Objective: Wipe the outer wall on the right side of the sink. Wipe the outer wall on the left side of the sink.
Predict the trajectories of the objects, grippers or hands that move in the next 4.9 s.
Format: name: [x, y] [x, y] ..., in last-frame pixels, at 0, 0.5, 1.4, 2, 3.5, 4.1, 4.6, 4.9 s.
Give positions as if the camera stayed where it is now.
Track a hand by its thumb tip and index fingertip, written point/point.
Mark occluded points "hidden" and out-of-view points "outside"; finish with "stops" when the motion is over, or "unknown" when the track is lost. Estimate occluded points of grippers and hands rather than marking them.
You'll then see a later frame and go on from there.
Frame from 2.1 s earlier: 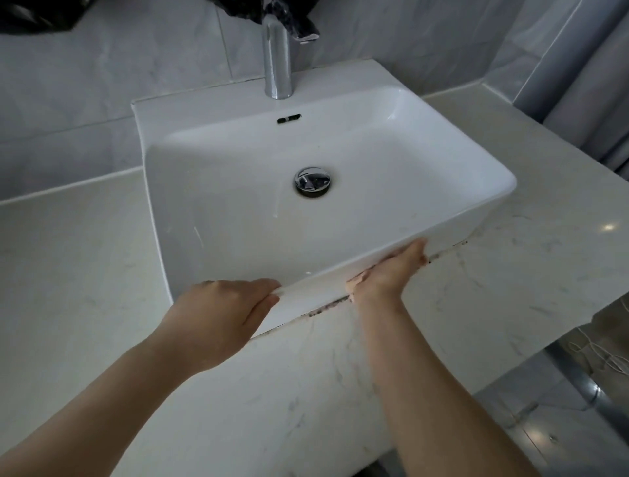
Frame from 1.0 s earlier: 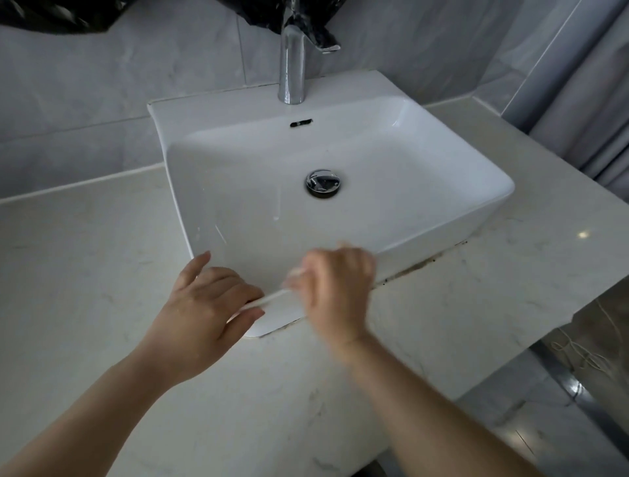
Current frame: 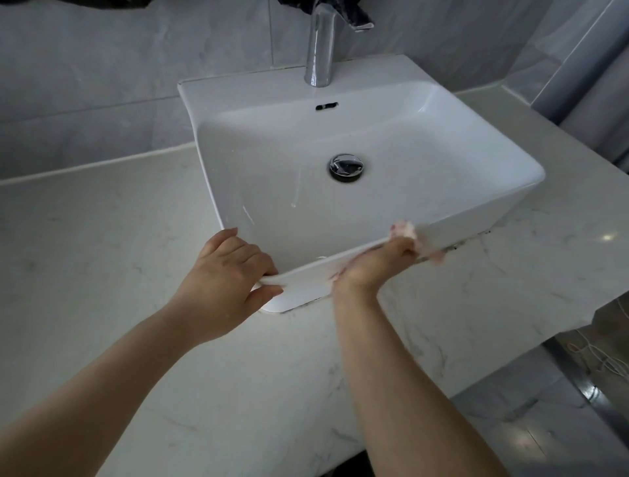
pink dotted rag: [408, 239] [309, 290] [284, 294] [225, 243] [294, 298] [283, 271] [274, 291] [280, 292]
left hand: [277, 279]/[266, 274] [273, 278]/[269, 271] [235, 212]/[252, 215] [193, 224]/[199, 244] [242, 263]/[271, 271] [241, 238]/[244, 226] [220, 242]/[250, 249] [236, 251]/[266, 245]
right hand: [384, 237]/[377, 233] [349, 249]/[335, 253] [297, 261]/[315, 258] [278, 191]/[272, 209] [285, 222]/[287, 229] [288, 230]/[302, 243] [286, 242]/[302, 260] [297, 262]/[315, 273]

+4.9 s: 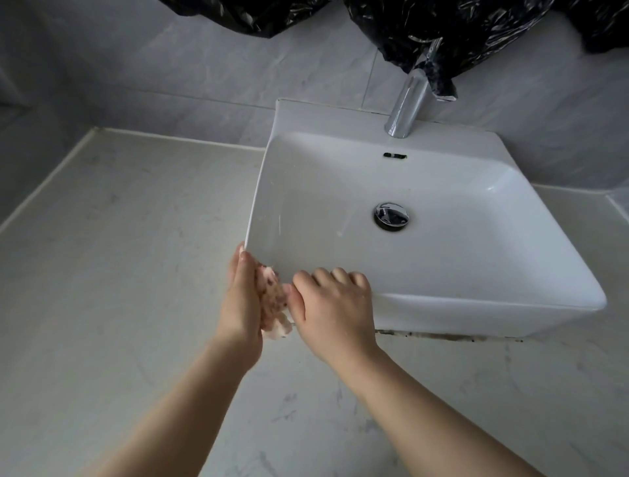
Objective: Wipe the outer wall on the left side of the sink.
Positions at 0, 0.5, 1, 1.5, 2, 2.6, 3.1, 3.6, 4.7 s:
pink dotted rag: [272, 300] [263, 298] [254, 254] [251, 269] [250, 255] [254, 261] [248, 227] [255, 213] [263, 200]
left hand: [251, 248]/[279, 254] [249, 255]/[275, 261] [245, 211]/[251, 216] [262, 228]/[264, 234] [264, 219]/[270, 223] [262, 222]/[264, 230] [272, 206]/[289, 220] [268, 190]/[284, 204] [263, 180]/[279, 182]
right hand: [295, 279]/[309, 297] [293, 277]/[309, 295] [288, 278]/[305, 299] [272, 264]/[277, 231] [273, 262]/[278, 230] [273, 262]/[278, 233] [280, 222]/[286, 206] [280, 220]/[287, 203] [283, 198]/[287, 181]

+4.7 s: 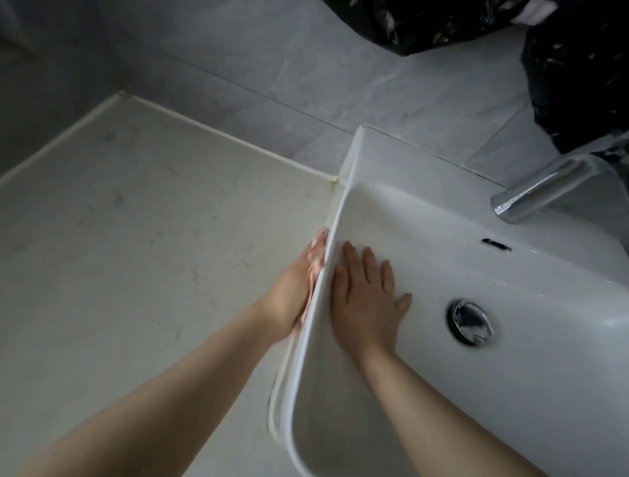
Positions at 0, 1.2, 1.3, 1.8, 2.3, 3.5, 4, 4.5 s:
pink dotted rag: [316, 266] [321, 281] [325, 244] [337, 245] [350, 199] [363, 170] [360, 155] [336, 189]
left hand: [326, 243]/[342, 243] [333, 237]/[369, 264] [336, 228]/[371, 260] [350, 200]/[368, 218] [353, 172]/[375, 195] [367, 140]/[370, 146] [342, 134]/[366, 138] [342, 166]/[356, 175]
right hand: [342, 267]/[350, 240] [341, 265]/[351, 238] [342, 265]/[352, 238] [341, 260]/[347, 232] [368, 183]/[371, 166] [376, 180]/[378, 170] [380, 174]/[379, 163] [379, 174]/[378, 162]

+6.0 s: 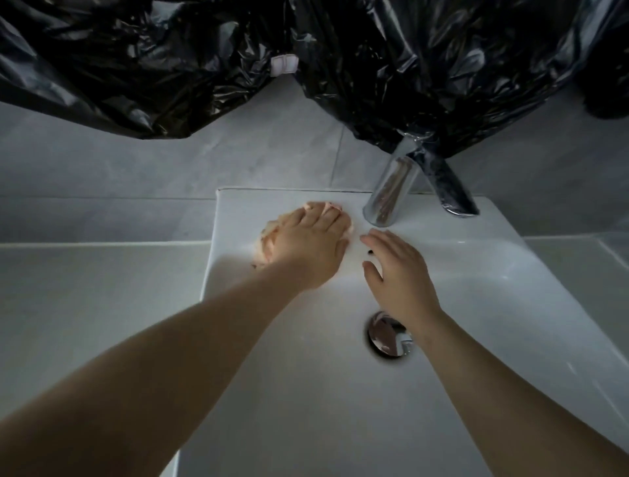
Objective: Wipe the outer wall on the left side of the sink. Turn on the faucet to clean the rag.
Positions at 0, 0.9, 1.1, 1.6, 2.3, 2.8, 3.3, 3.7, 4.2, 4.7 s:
pink dotted rag: [285, 234] [345, 311] [338, 271] [365, 258] [416, 309] [408, 322] [410, 311] [418, 313] [414, 319] [415, 316]
chrome faucet lever: [414, 136] [414, 136] [414, 136] [411, 90] [443, 101] stops
left hand: [344, 224]/[343, 200] [346, 221]/[342, 245] [333, 195]/[342, 212] [357, 183]/[375, 204] [443, 266]/[430, 260] [385, 278]/[394, 298] [404, 281]/[404, 286] [430, 275]/[426, 267] [413, 261]/[415, 268] [402, 257]/[390, 260]
right hand: [369, 266]/[364, 245] [440, 248]/[431, 254] [483, 190]/[467, 202] [415, 99]/[424, 108] [420, 265]/[406, 265] [411, 270]/[429, 291] [424, 256]/[427, 278] [417, 276]/[403, 270] [408, 276]/[414, 280] [406, 298]/[416, 291]

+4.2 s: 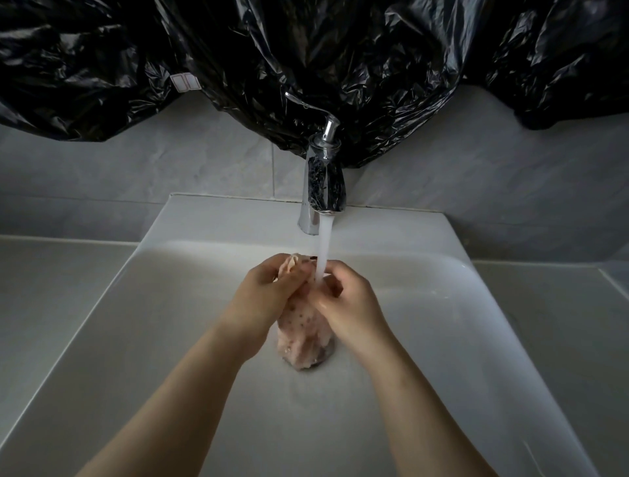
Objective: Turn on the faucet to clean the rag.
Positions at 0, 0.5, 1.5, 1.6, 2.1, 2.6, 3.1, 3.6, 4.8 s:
pink dotted rag: [303, 320] [305, 317] [319, 307] [321, 308] [308, 356] [319, 293] [322, 297] [310, 302] [319, 289]
left hand: [309, 262]/[314, 269] [300, 257]/[290, 260] [298, 270]/[304, 266] [299, 271]/[310, 276] [307, 284]/[325, 299] [309, 281]/[309, 272] [316, 264]/[325, 251] [299, 285]/[287, 269] [320, 316]/[321, 285]
right hand: [302, 276]/[304, 280] [296, 298]/[306, 291] [330, 289]/[333, 286] [317, 290]/[326, 283] [302, 274]/[297, 297] [321, 271]/[324, 281] [338, 252]/[311, 278] [333, 261]/[330, 294] [305, 285]/[303, 278]

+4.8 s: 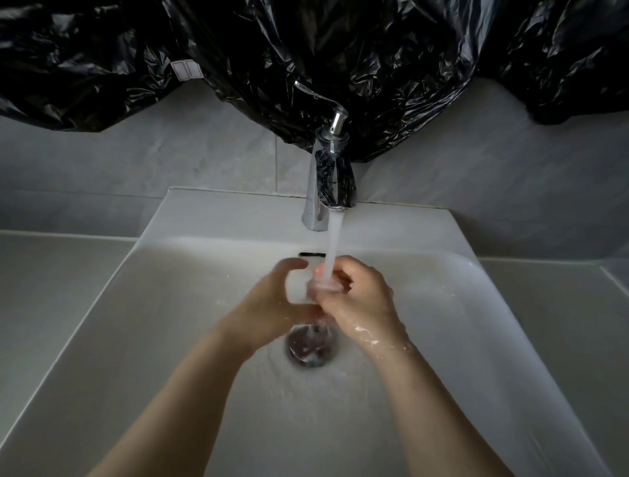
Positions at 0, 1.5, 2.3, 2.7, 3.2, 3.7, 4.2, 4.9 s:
pink dotted rag: [326, 287] [307, 324] [324, 314] [311, 330] [318, 306] [320, 349] [323, 309] [309, 337]
left hand: [326, 314]/[327, 283] [309, 268]/[321, 262] [314, 293]/[314, 270] [304, 306]/[310, 276] [309, 275]/[315, 285] [315, 276]/[328, 296] [311, 299]/[318, 293] [309, 267]/[330, 277]
right hand: [311, 283]/[310, 276] [301, 302]/[306, 277] [348, 246]/[346, 261] [309, 316]/[314, 286] [321, 257]/[326, 278] [327, 266]/[312, 290] [327, 258]/[335, 267] [309, 260]/[304, 279]

